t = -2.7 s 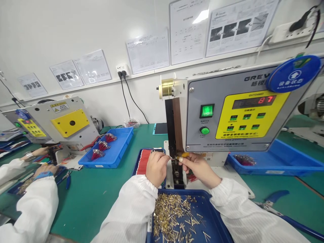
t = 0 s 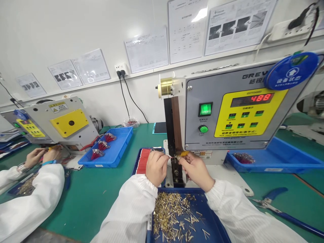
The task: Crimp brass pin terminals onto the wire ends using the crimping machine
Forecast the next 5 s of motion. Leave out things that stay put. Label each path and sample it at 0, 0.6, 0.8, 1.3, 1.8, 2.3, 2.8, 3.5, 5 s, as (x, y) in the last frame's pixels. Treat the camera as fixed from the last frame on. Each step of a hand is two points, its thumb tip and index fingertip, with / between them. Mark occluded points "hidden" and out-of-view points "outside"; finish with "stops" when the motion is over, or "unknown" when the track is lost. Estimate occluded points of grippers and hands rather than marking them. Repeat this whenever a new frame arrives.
brass pin terminal: (176, 157) (178, 156) (177, 157) (177, 156) (176, 157) (176, 156) (178, 156) (177, 157) (184, 159)
short thin colored wires: (170, 157) (168, 158) (170, 162) (170, 159) (166, 158) (169, 156) (170, 156) (170, 158) (177, 163)
left hand: (166, 159)/(170, 159) (162, 158)/(166, 160) (164, 163)/(168, 163) (166, 160)/(166, 162) (163, 154)/(165, 156) (166, 154)/(166, 153) (166, 154)/(167, 154) (167, 155)/(168, 155) (164, 152)/(164, 152)
right hand: (178, 157)/(182, 162) (180, 153)/(183, 160) (180, 155)/(182, 161) (180, 155)/(182, 159) (178, 155)/(181, 161) (179, 155)/(182, 160) (180, 154)/(182, 161) (179, 155)/(181, 161) (187, 155)/(190, 161)

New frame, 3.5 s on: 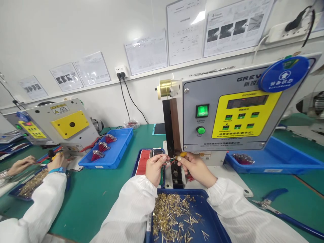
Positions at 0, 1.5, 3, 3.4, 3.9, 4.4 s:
brass pin terminal: (176, 158) (183, 159) hidden hidden hidden hidden
short thin colored wires: (170, 159) (176, 164) hidden hidden hidden hidden
left hand: (166, 156)/(167, 156) (163, 153)/(163, 153) (157, 164)/(159, 167) (156, 164)/(158, 166) (157, 157)/(159, 161) (156, 159)/(159, 163)
right hand: (178, 156)/(180, 162) (186, 156)/(189, 162) (183, 203)/(187, 207) (183, 201)/(185, 205) (183, 198)/(182, 201) (181, 193)/(177, 197)

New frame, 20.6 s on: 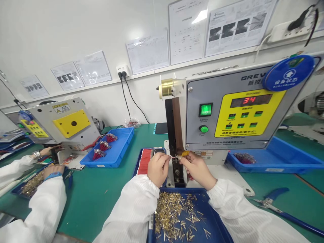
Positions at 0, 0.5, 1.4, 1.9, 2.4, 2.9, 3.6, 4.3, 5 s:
brass pin terminal: (177, 157) (179, 156) (177, 157) (177, 157) (177, 157) (177, 157) (177, 157) (202, 174) (202, 166)
short thin colored wires: (171, 157) (172, 156) (171, 156) (171, 156) (171, 157) (171, 157) (171, 157) (196, 177) (196, 171)
left hand: (168, 159)/(171, 157) (166, 157)/(169, 155) (165, 158)/(170, 157) (165, 159)/(170, 158) (166, 159)/(171, 158) (167, 159)/(171, 158) (166, 159)/(171, 158) (160, 162)/(162, 162) (161, 162)/(162, 163)
right hand: (180, 156)/(181, 159) (181, 153)/(183, 159) (179, 155)/(182, 161) (179, 155)/(182, 162) (179, 155)/(182, 162) (179, 155)/(182, 160) (180, 156)/(182, 161) (204, 171)/(202, 172) (205, 164)/(204, 166)

